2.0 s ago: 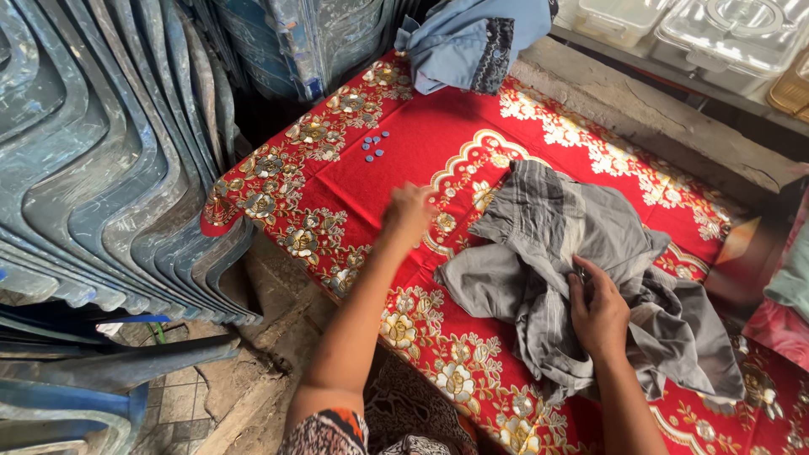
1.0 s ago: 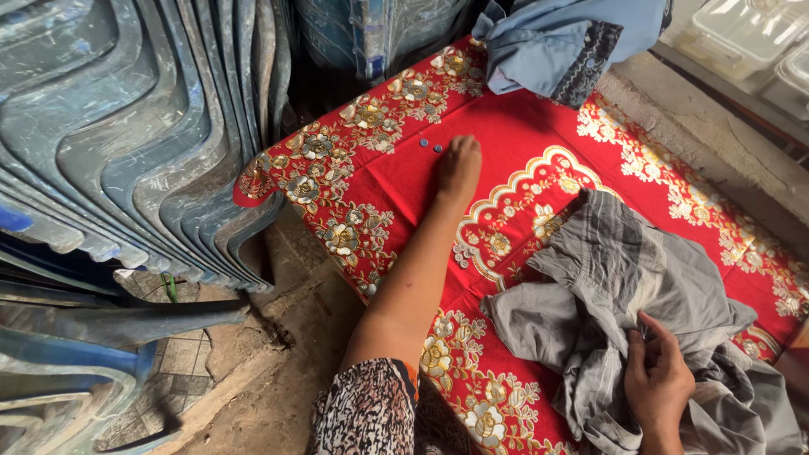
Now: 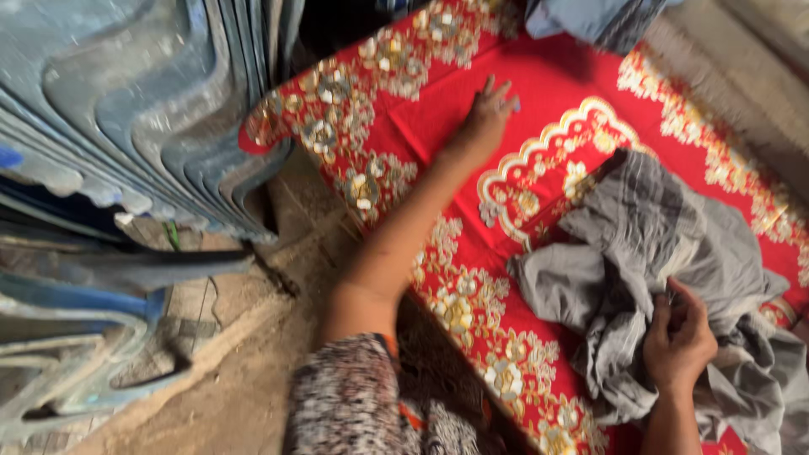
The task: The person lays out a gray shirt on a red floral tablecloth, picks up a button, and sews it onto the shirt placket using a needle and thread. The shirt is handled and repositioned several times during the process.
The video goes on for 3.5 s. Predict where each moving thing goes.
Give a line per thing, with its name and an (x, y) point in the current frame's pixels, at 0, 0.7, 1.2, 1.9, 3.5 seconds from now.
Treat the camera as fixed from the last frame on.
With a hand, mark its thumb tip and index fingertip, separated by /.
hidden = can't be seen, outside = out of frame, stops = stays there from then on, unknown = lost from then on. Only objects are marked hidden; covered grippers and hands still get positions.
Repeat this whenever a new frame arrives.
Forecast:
gray striped shirt: (651, 284) (638, 290) (654, 327) (745, 379) (690, 348)
left hand: (510, 114)/(519, 94) (429, 162)/(443, 142) (642, 295)/(660, 280) (675, 421)/(756, 363) (651, 383)/(669, 362)
right hand: (659, 297)/(673, 286) (642, 293)/(654, 279) (641, 336)/(657, 318) (787, 438)/(778, 423) outside

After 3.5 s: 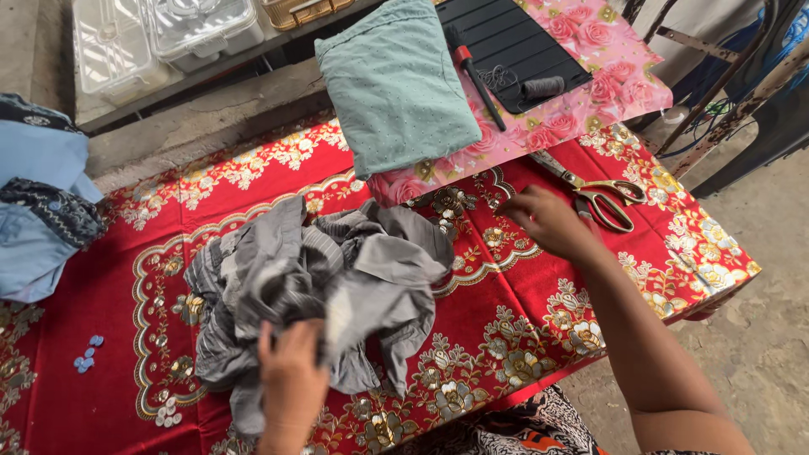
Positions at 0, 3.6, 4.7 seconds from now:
gray striped shirt: (310, 303) (185, 212) (109, 303)
right hand: (514, 210)/(505, 207) (213, 129)/(180, 103) (222, 220)/(173, 204)

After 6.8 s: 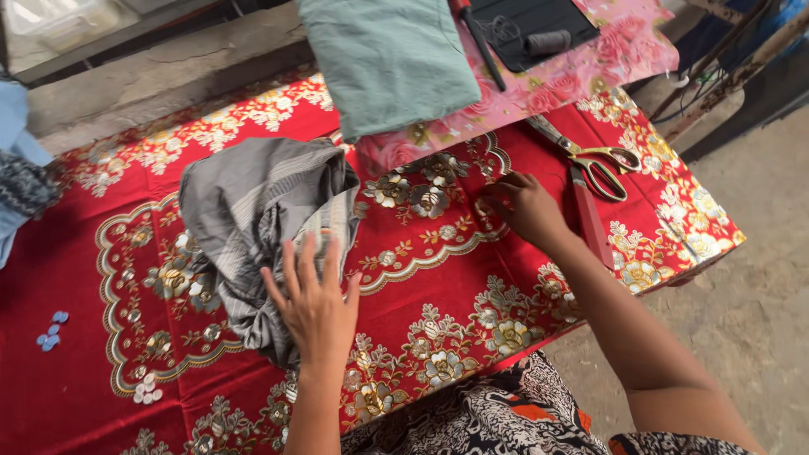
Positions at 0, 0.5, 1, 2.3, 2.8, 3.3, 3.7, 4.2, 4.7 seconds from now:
gray striped shirt: (268, 227) (267, 226) (254, 252) (243, 250) (247, 252) (263, 271) (255, 269) (238, 251) (184, 284)
folded pale green garment: (387, 61) (387, 61) (387, 61) (422, 24) (410, 62) stops
left hand: (356, 277)/(331, 239) (304, 280)/(281, 243) (311, 264)/(295, 240) (326, 262)/(305, 252) (302, 259)/(296, 247) (215, 271)/(228, 252) (224, 305)/(184, 285) (195, 349)/(149, 335) (52, 400)/(89, 344)
right hand: (488, 204)/(487, 191) (488, 197)/(491, 199) (414, 217)/(408, 212) (448, 118)/(445, 65) (389, 192)/(376, 178) (369, 224)/(377, 206) (304, 230)/(324, 202) (317, 212)/(359, 179) (298, 327)/(310, 277)

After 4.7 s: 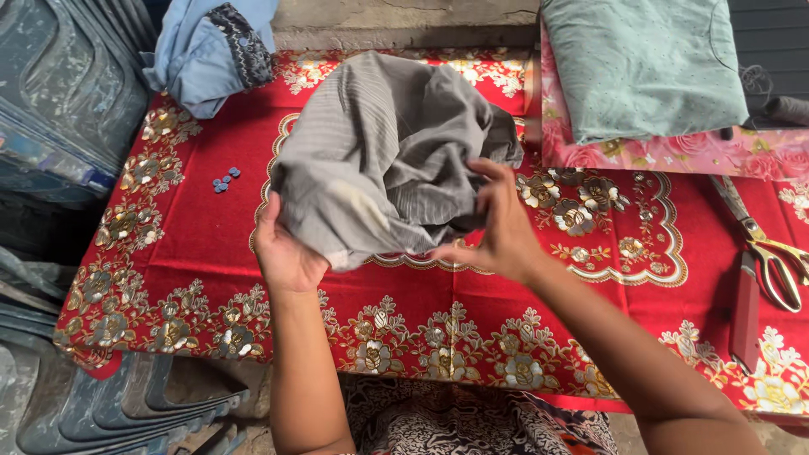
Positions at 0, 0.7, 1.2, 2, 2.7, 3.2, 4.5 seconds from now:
gray striped shirt: (389, 158) (426, 217) (405, 210) (450, 210) (445, 147) (467, 211) (456, 244)
left hand: (269, 196)/(303, 172) (302, 204)/(312, 194) (265, 203)/(281, 193) (334, 199)/(329, 187) (263, 168)/(287, 161) (394, 140)/(411, 127) (475, 283)/(453, 239)
right hand: (450, 236)/(487, 197) (486, 164)/(528, 151) (551, 260)/(567, 236) (488, 275)/(502, 224) (551, 191)/(592, 164) (511, 130)/(531, 101) (493, 249)/(500, 242)

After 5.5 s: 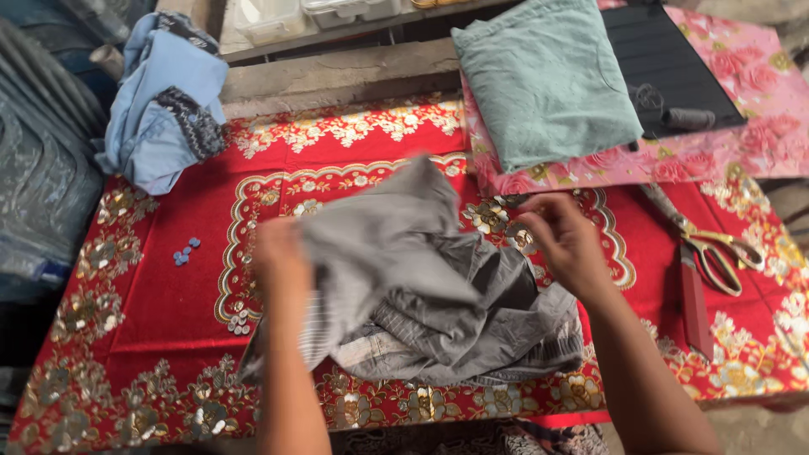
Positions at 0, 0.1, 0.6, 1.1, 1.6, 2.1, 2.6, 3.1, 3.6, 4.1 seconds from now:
gray striped shirt: (411, 284) (399, 279) (412, 283) (430, 279) (426, 283) (425, 288) (421, 281) (424, 295) (426, 290) (422, 303)
left hand: (298, 232)/(297, 226) (245, 244)/(241, 236) (359, 217)/(349, 210) (251, 271)/(238, 267) (313, 240)/(303, 232) (266, 327)/(235, 314) (304, 268)/(306, 256) (319, 351)/(313, 321) (347, 346)/(349, 313) (326, 275)/(315, 262)
right hand: (526, 220)/(528, 209) (498, 239)/(501, 220) (494, 247)/(498, 234) (618, 265)/(639, 245) (562, 237)/(574, 225) (599, 289)/(615, 264) (567, 243)/(570, 233) (550, 311)/(553, 299) (554, 289)/(559, 272) (525, 269)/(528, 262)

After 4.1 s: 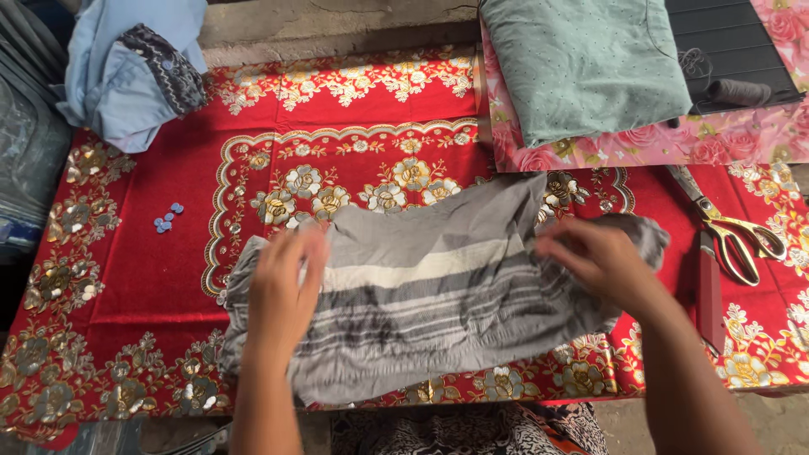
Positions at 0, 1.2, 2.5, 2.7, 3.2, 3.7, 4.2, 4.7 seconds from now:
gray striped shirt: (430, 291) (425, 325) (391, 197) (415, 255) (424, 275) (416, 278) (402, 257) (395, 240)
left hand: (326, 258)/(314, 244) (401, 300)/(414, 282) (82, 142)/(24, 139) (185, 243)/(158, 220) (253, 286)/(246, 290) (378, 291)/(343, 246) (358, 271)/(327, 230) (354, 238)/(331, 206)
right hand: (543, 257)/(546, 248) (506, 279)/(507, 277) (608, 193)/(593, 185) (611, 225)/(600, 220) (584, 248)/(583, 241) (482, 273)/(498, 239) (456, 255)/(473, 223) (451, 225)/(473, 200)

